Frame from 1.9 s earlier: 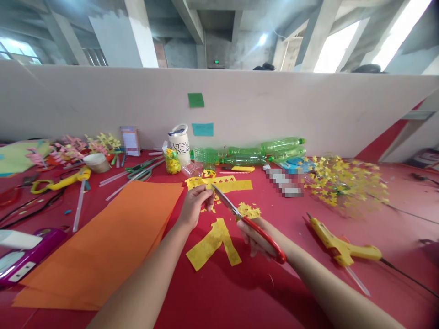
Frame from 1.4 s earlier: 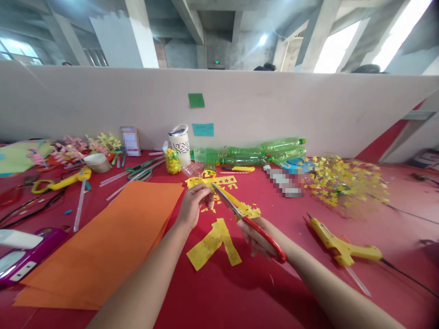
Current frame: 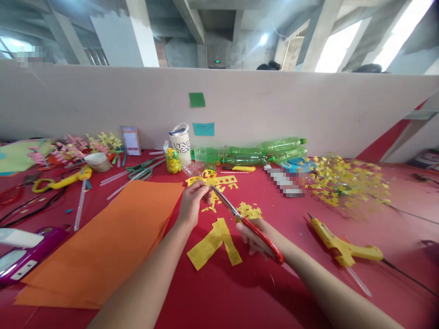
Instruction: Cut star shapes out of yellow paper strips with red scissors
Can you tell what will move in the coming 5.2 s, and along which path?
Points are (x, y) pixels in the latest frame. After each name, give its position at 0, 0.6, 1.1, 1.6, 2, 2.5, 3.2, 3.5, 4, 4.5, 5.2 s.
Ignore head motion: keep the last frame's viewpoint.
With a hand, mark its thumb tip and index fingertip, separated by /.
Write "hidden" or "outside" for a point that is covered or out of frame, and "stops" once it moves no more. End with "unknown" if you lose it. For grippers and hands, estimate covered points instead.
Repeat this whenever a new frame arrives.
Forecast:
red-handled scissors: (245, 221) (246, 221) (246, 220) (247, 221) (245, 221) (246, 221) (246, 221) (245, 221) (246, 220) (255, 207) (261, 203)
yellow paper strip with cutouts: (209, 195) (212, 196) (212, 196) (211, 195) (207, 194) (219, 202) (222, 201) (220, 200) (215, 206) (242, 219) (246, 213)
small yellow paper star: hidden hidden hidden hidden hidden hidden hidden hidden hidden (233, 202) (237, 216)
left hand: (209, 187)/(209, 190) (210, 188)/(210, 192) (210, 188)/(210, 192) (210, 189)/(209, 194) (208, 188)/(208, 191) (212, 189)/(211, 197) (213, 189)/(213, 197) (212, 189)/(211, 194) (213, 189)/(214, 192) (232, 202)/(234, 206) (238, 222)/(240, 214)
right hand: (233, 228)/(247, 243) (234, 229)/(247, 243) (235, 225)/(250, 243) (234, 225)/(249, 242) (234, 228)/(249, 242) (235, 226)/(247, 243) (233, 224)/(248, 244) (234, 224)/(248, 244) (235, 221)/(247, 240) (244, 218)/(252, 224) (250, 214)/(259, 221)

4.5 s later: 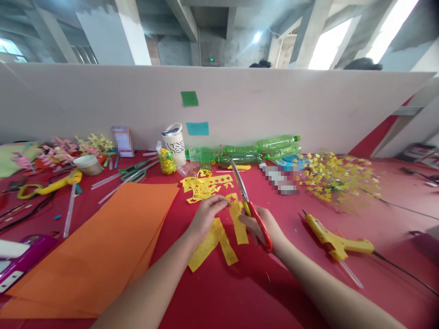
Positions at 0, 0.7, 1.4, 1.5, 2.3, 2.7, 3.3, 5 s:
red-handled scissors: (250, 206) (256, 202) (246, 211) (241, 218) stops
yellow paper strip with cutouts: (237, 218) (242, 212) (206, 193) (203, 190) (204, 189) (205, 190) (203, 192) hidden
small yellow paper star: (228, 202) (233, 216) hidden hidden hidden hidden hidden hidden
left hand: (228, 202)/(230, 205) (234, 221)/(236, 213) (209, 191)/(211, 194) (203, 188)/(205, 191) (207, 188)/(203, 196) (207, 186)/(205, 195) (206, 187)/(201, 194) unknown
right hand: (240, 218)/(248, 223) (245, 213)/(254, 220) (234, 218)/(248, 227) (230, 227)/(247, 232) (230, 228)/(244, 235) (231, 220)/(242, 238) (231, 224)/(241, 240) (229, 225)/(244, 239)

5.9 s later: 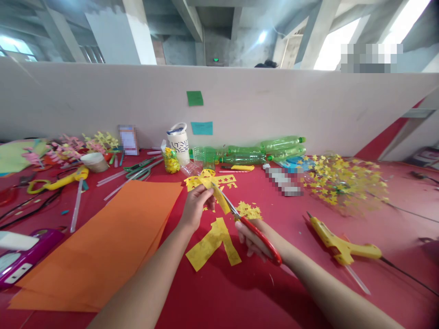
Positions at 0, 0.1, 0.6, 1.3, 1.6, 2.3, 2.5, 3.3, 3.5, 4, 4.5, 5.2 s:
yellow paper strip with cutouts: (218, 195) (219, 195) (218, 195) (210, 199) (208, 200) (214, 188) (217, 185) (195, 191) (194, 191) (198, 187) stops
left hand: (213, 189)/(213, 196) (213, 189)/(214, 195) (213, 189)/(213, 194) (209, 187)/(210, 190) (209, 187)/(207, 189) (217, 193)/(216, 196) (231, 205)/(226, 211) (206, 185)/(207, 189) (205, 187)/(206, 192) (206, 185)/(209, 195) stops
right hand: (233, 222)/(245, 243) (233, 222)/(245, 243) (232, 222)/(246, 242) (233, 228)/(246, 243) (234, 228)/(248, 244) (242, 213)/(246, 238) (243, 211)/(246, 235) (231, 225)/(245, 245) (232, 227)/(245, 245) stops

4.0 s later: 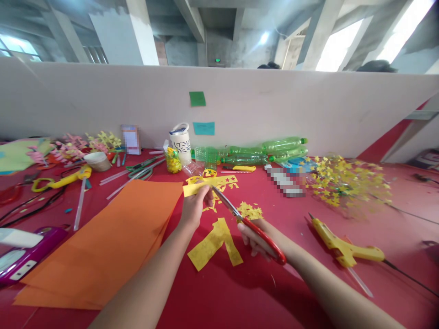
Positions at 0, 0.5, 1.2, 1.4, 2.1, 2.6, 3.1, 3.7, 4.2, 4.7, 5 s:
yellow paper strip with cutouts: (200, 187) (200, 187) (200, 186) (200, 186) (199, 189) (205, 193) (207, 193) (206, 193) (206, 193) (205, 190) (200, 182)
left hand: (208, 186)/(211, 195) (210, 186)/(212, 195) (210, 186)/(211, 195) (210, 185)/(211, 195) (209, 187)/(211, 193) (215, 188)/(218, 201) (216, 190)/(218, 201) (216, 189)/(219, 201) (216, 189)/(219, 201) (218, 191)/(220, 201) (212, 186)/(213, 194)

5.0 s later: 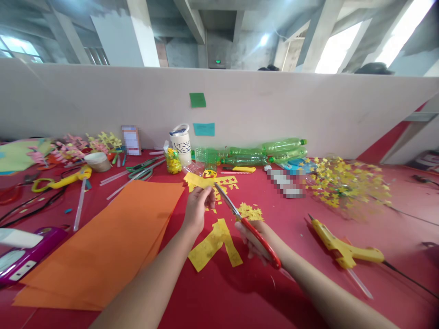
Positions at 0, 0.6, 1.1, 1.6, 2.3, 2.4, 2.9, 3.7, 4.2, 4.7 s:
left hand: (212, 187)/(213, 195) (210, 187)/(208, 194) (209, 187)/(208, 194) (208, 189)/(207, 195) (209, 189)/(207, 196) (210, 189)/(208, 196) (213, 191)/(213, 203) (213, 191)/(211, 203) (213, 191)/(212, 203) (210, 188)/(211, 196)

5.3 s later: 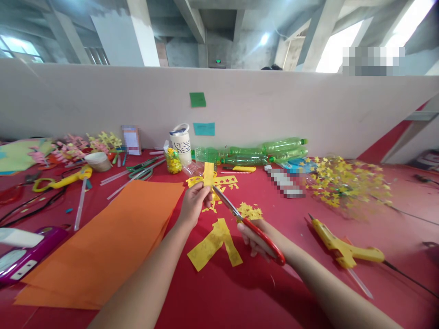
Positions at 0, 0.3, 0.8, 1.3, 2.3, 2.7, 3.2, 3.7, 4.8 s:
yellow paper strip with cutouts: (209, 176) (208, 176) (215, 174) (217, 176) (217, 178) (217, 178) (215, 176) stops

